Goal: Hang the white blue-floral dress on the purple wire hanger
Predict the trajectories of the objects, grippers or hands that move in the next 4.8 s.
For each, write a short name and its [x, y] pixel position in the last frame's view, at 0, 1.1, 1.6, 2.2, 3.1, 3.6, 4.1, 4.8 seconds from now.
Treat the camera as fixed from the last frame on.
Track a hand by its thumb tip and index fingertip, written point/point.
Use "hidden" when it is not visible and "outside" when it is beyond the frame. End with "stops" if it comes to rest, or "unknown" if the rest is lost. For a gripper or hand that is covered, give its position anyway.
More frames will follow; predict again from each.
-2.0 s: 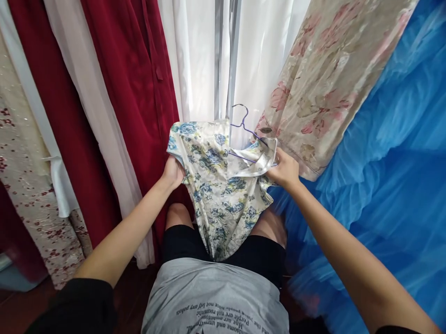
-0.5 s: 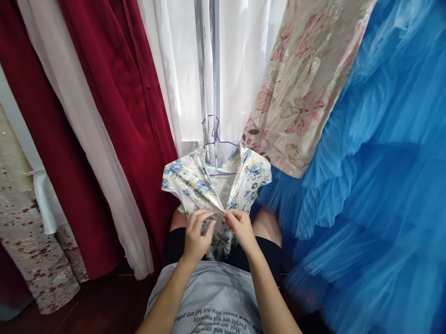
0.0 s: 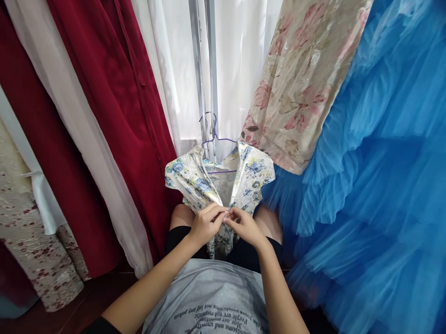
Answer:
white blue-floral dress: [217, 199] [220, 194] [216, 197] [217, 193] [253, 221] [217, 239] [236, 230] [207, 202]
left hand: [225, 215]/[231, 214] [212, 157]/[219, 149] [211, 154]/[217, 140] [160, 166]/[149, 163] [236, 240]/[231, 240] [223, 213]/[223, 221] [204, 225]/[198, 227] [167, 166]/[171, 167]
right hand: [223, 220]/[226, 221] [212, 152]/[212, 163] [213, 151]/[214, 162] [210, 181]/[214, 189] [263, 197]/[261, 206] [215, 231]/[216, 222] [281, 194]/[280, 196] [232, 172]/[229, 173]

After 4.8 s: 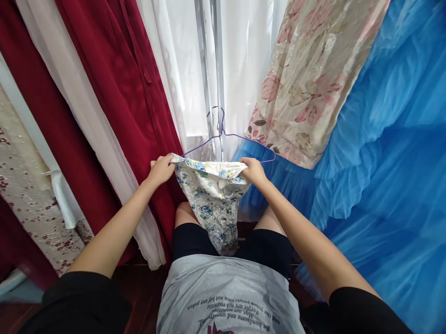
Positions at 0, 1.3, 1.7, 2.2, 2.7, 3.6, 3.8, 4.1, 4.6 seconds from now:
white blue-floral dress: [215, 197] [229, 192] [230, 189] [223, 187] [222, 186] hidden hidden hidden [207, 193]
purple wire hanger: [224, 147] [224, 147] [219, 145] [219, 143] [217, 141] hidden hidden hidden [206, 148]
left hand: [174, 162]/[179, 163] [195, 148]/[194, 146] [188, 154]/[187, 161] [179, 154]/[180, 156] [166, 157]/[164, 156] unknown
right hand: [239, 167]/[237, 167] [271, 159]/[269, 162] [271, 147]/[266, 152] unknown

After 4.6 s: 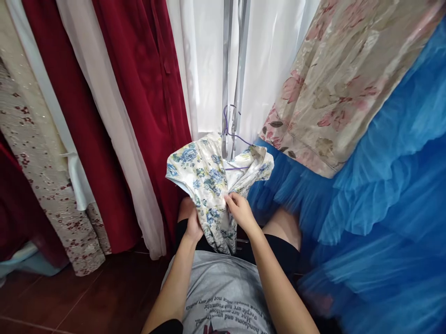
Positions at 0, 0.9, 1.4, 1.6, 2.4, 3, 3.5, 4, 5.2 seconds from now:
white blue-floral dress: [215, 190] [226, 187] [226, 191] [226, 192] [232, 222] [264, 211] [228, 201] [227, 184] [230, 173]
purple wire hanger: [231, 148] [231, 148] [231, 148] [231, 148] [231, 148] [231, 148] [231, 148] [231, 148] [218, 126]
left hand: [203, 202]/[210, 198] [232, 214]/[232, 217] [217, 157]/[220, 148] [219, 136]/[220, 140] [216, 188]/[221, 193] [236, 219]/[232, 218] [199, 183]/[193, 186] [186, 154]/[186, 149] [201, 132]/[194, 141]
right hand: [225, 195]/[229, 206] [228, 161]/[231, 165] [230, 146]/[231, 151] [225, 151]/[229, 158] [231, 200]/[232, 202] [278, 179]/[278, 178] [248, 151]/[248, 147] [251, 149]/[249, 147] [292, 96]/[257, 133]

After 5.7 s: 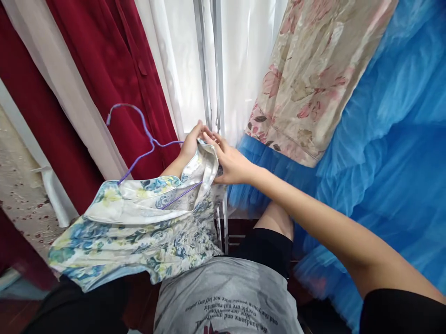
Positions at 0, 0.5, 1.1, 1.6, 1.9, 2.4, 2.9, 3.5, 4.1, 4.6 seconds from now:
white blue-floral dress: [150, 227] [217, 176] [219, 193] [216, 191] [228, 193] [220, 181] [221, 184] [224, 185] [218, 181] [249, 201]
purple wire hanger: [157, 167] [236, 132] [224, 144] stops
right hand: [210, 175]/[205, 135] [260, 147]/[269, 142] [237, 185]/[240, 190] [229, 194]/[235, 200] [229, 200]/[234, 203] [230, 138]/[234, 142] [236, 132]/[233, 141] [228, 152]/[228, 160] [224, 182]/[223, 189] unknown

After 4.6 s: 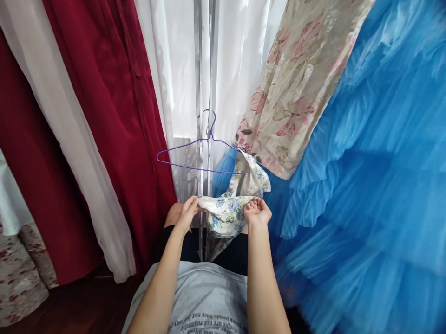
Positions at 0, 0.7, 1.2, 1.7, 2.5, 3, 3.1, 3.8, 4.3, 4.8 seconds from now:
white blue-floral dress: [231, 209] [201, 230] [225, 245] [224, 222] [199, 202] [204, 204] [203, 205] [199, 201] [195, 202] [204, 210]
left hand: [201, 200]/[201, 201] [205, 192]/[207, 197] [224, 219]/[228, 230] [179, 212]/[179, 212] [167, 165]/[156, 171] [167, 162]/[168, 163] [165, 160]/[165, 162] [152, 157]/[159, 154] [140, 153]/[152, 149] [187, 151]/[188, 154]

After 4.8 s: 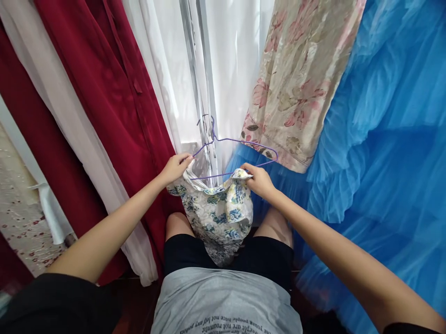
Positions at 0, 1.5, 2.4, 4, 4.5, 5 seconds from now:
white blue-floral dress: [217, 213] [216, 196] hidden [203, 199] [209, 192] [212, 195]
purple wire hanger: [221, 154] [211, 149] hidden [208, 157] stops
left hand: [193, 157]/[195, 159] [169, 161]/[172, 167] unknown
right hand: [247, 178]/[240, 172] [263, 151]/[254, 159] [233, 277]/[209, 256] [213, 213]/[215, 213] [222, 202]/[222, 211] [225, 207]/[228, 213]

